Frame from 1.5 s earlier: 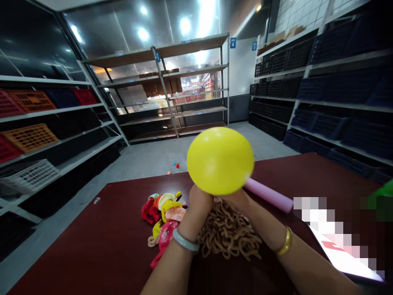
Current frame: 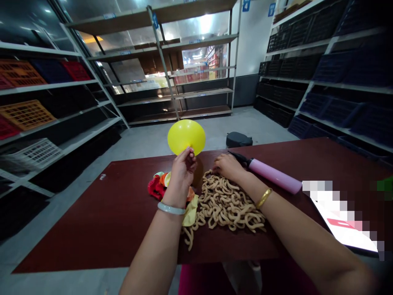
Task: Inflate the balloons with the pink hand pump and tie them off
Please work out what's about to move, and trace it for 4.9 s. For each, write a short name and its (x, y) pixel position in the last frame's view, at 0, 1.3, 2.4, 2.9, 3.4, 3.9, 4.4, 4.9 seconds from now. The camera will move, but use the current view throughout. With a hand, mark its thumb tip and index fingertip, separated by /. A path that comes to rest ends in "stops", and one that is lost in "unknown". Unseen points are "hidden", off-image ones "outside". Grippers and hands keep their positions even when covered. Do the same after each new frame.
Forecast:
yellow printed balloon: (186, 138) (212, 137) (232, 147) (205, 125) (238, 128) (214, 143) (217, 138) (204, 139)
tan elastic hair tie: hidden (208, 164) (205, 163) (212, 160) (211, 160) (210, 160) (213, 163) (218, 164)
left hand: (192, 149)/(192, 152) (210, 159)/(207, 159) (227, 169)/(223, 170) (217, 161)/(215, 163) (213, 163)/(209, 165) (211, 157)/(213, 160) (214, 160)/(217, 160) (217, 163)/(218, 165)
right hand: (214, 170)/(212, 170) (214, 167)/(210, 165) (233, 153)/(220, 149) (213, 162)/(207, 160) (217, 158)/(215, 160) (213, 166)/(210, 167) (216, 163)/(217, 161) (217, 163)/(218, 163)

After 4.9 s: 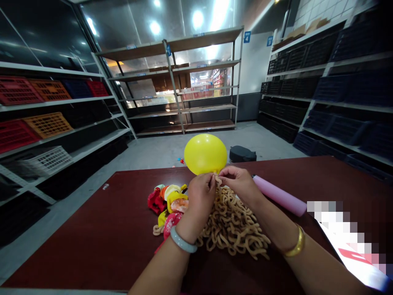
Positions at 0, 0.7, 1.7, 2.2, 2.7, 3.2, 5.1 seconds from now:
yellow printed balloon: (206, 154) (207, 148) (210, 148) (209, 148) (210, 148) (209, 146) hidden
left hand: (217, 178)/(219, 180) (219, 176)/(221, 178) (219, 179)/(221, 183) (219, 177)/(221, 180) (219, 178)/(220, 180) (219, 178)/(220, 183) (181, 166)/(181, 162)

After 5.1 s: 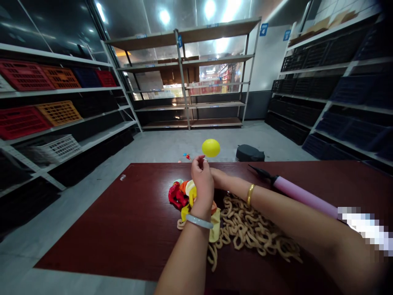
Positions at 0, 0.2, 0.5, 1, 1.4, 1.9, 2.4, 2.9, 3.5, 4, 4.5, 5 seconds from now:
yellow printed balloon: hidden (211, 159) (217, 169) (224, 177) (222, 170) (199, 168) (206, 167) (216, 169) (212, 168) (217, 168) (205, 176) (173, 163)
pink hand pump: (300, 193) (300, 193) (300, 193) (300, 193) (300, 191) (262, 182) (258, 186) (258, 187) (258, 188) (258, 187) (251, 196) (265, 190)
left hand: (205, 160)/(204, 156) (205, 161)/(204, 156) (202, 161)/(210, 163) (234, 165)/(247, 170) (227, 165)/(231, 165) (208, 162)/(209, 158) (214, 162)/(216, 159) (227, 165)/(227, 166) (228, 165)/(215, 157) (224, 163)/(230, 164) (212, 161)/(216, 176) (197, 155)/(200, 171)

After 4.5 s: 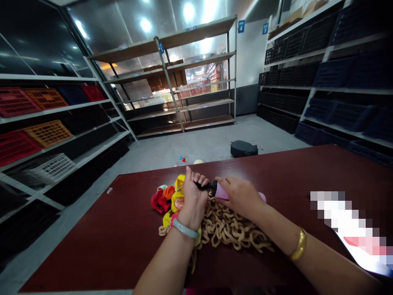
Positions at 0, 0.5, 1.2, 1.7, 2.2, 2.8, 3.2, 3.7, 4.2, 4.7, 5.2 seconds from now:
yellow printed balloon: (180, 181) (144, 173) (141, 177) (171, 182) (141, 176) (162, 180) (133, 175) (163, 175) (142, 173) (152, 180) (141, 178)
pink hand pump: (231, 193) (242, 186) (240, 181) (242, 185) (246, 180) (237, 188) (246, 183) (239, 188) (241, 185) stops
left hand: (186, 165)/(191, 180) (169, 161)/(174, 176) (168, 161)/(174, 175) (199, 168)/(206, 174) (175, 162)/(178, 164) (203, 173)/(204, 175) (175, 165)/(172, 166) (198, 166)/(201, 161) (172, 161)/(180, 175) (185, 164)/(192, 178) (174, 163)/(178, 176)
right hand: (219, 198)/(218, 179) (230, 193)/(229, 177) (229, 187)/(228, 171) (229, 189)/(229, 177) (233, 184)/(233, 170) (223, 190)/(224, 178) (231, 188)/(232, 174) (226, 190)/(229, 181) (226, 190)/(230, 178) stops

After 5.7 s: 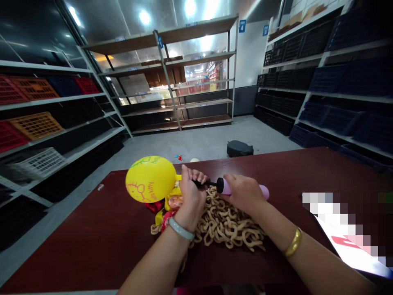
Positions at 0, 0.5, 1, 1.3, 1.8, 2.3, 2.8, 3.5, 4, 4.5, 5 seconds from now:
yellow printed balloon: (151, 179) (131, 171) (151, 178) (149, 174) (123, 174) (152, 182) (122, 178) (148, 184) (105, 176) (154, 180) (135, 177)
pink hand pump: (236, 188) (239, 183) (237, 184) (232, 185) (243, 178) (234, 187) (240, 180) (233, 187) (239, 181) (234, 188) (239, 183)
left hand: (185, 164)/(191, 178) (169, 156)/(174, 171) (184, 162)/(190, 176) (190, 161)/(195, 176) (161, 156)/(165, 170) (193, 165)/(200, 179) (160, 156)/(162, 169) (191, 164)/(198, 178) (157, 156)/(160, 170) (193, 165)/(199, 179) (169, 159)/(172, 172)
right hand: (222, 192)/(226, 180) (222, 187)/(229, 177) (221, 190)/(228, 178) (215, 190)/(223, 177) (226, 184)/(234, 171) (216, 191)/(225, 181) (225, 185)/(231, 172) (216, 191)/(223, 181) (223, 185)/(229, 171) (217, 191)/(223, 180) (223, 187)/(230, 178)

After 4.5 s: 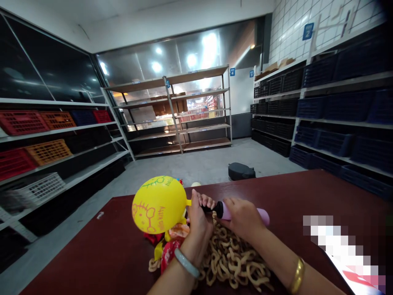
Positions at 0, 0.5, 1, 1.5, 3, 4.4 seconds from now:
yellow printed balloon: (159, 205) (142, 202) (153, 204) (146, 204) (128, 199) (136, 217)
pink hand pump: (236, 213) (240, 208) (238, 212) (235, 213) (241, 205) (242, 210)
left hand: (195, 189)/(201, 204) (173, 183)/(175, 197) (187, 187)/(191, 200) (185, 186)/(189, 200) (165, 183)/(167, 196) (183, 186)/(189, 199)
right hand: (220, 217)/(225, 205) (225, 213)/(231, 203) (221, 217)/(226, 203) (218, 218)/(226, 207) (225, 210)/(231, 197) (224, 214)/(229, 200)

